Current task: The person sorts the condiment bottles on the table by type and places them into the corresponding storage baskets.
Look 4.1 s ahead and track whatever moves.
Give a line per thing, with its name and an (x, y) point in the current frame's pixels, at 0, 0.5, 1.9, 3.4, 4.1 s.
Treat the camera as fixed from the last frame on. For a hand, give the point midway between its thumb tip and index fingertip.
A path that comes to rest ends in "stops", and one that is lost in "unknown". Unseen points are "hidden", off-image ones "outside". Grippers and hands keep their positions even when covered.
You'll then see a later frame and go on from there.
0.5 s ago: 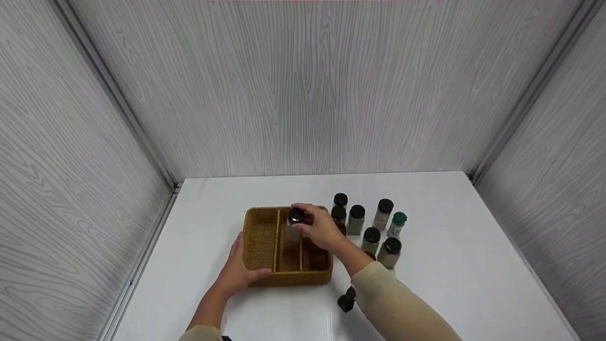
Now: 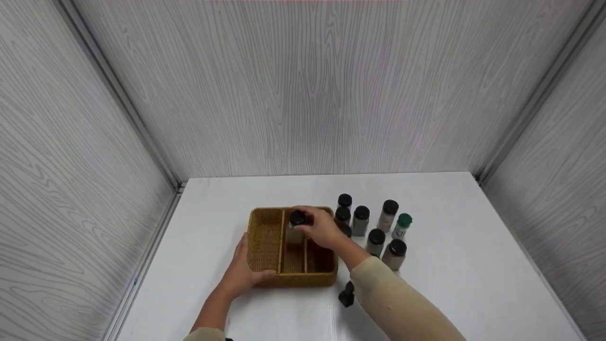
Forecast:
right hand: (289, 213) (290, 212) (291, 208) (295, 198) (327, 196)

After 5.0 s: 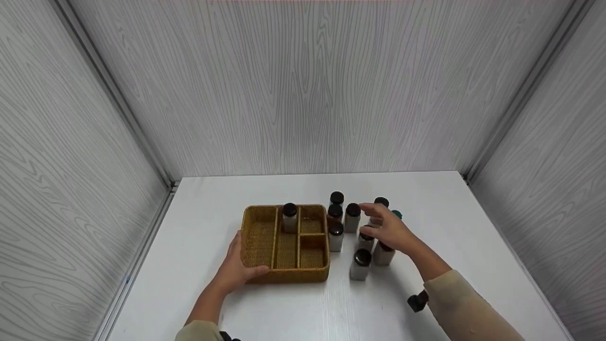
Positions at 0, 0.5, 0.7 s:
right hand: (356, 213) (371, 225) (373, 231)

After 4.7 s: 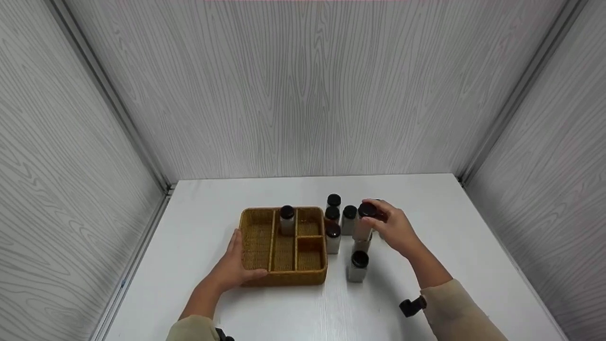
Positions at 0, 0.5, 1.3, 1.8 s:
black-capped spice bottle with tan powder: (364, 222) (347, 221) (322, 223) (305, 224)
right hand: (358, 206) (340, 205) (316, 207) (297, 207)

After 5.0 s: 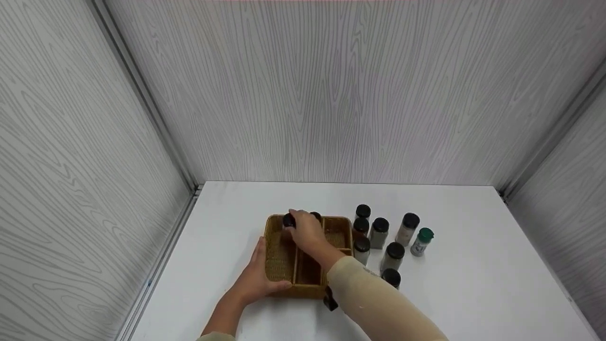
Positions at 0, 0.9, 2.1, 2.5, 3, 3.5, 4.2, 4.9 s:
right hand: (284, 213) (283, 213) (287, 210) (295, 211) (318, 217) (354, 226) (385, 235) (386, 243)

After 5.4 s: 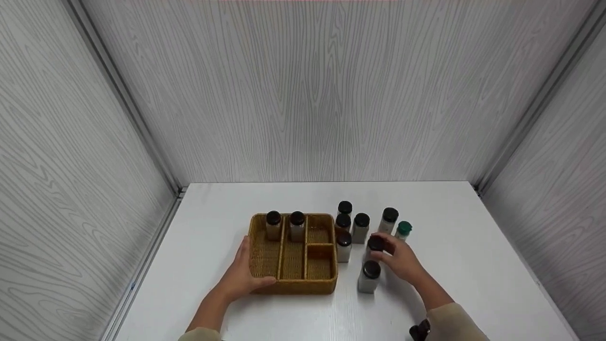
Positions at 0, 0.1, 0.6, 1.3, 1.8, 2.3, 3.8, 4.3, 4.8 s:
black-capped spice bottle with grayish powder: (373, 250) (373, 250) (373, 249) (377, 250) (383, 249) (386, 242) (378, 231) (371, 232) (359, 230)
right hand: (368, 239) (368, 239) (367, 239) (371, 239) (379, 234) (382, 228) (372, 218) (365, 218) (355, 216)

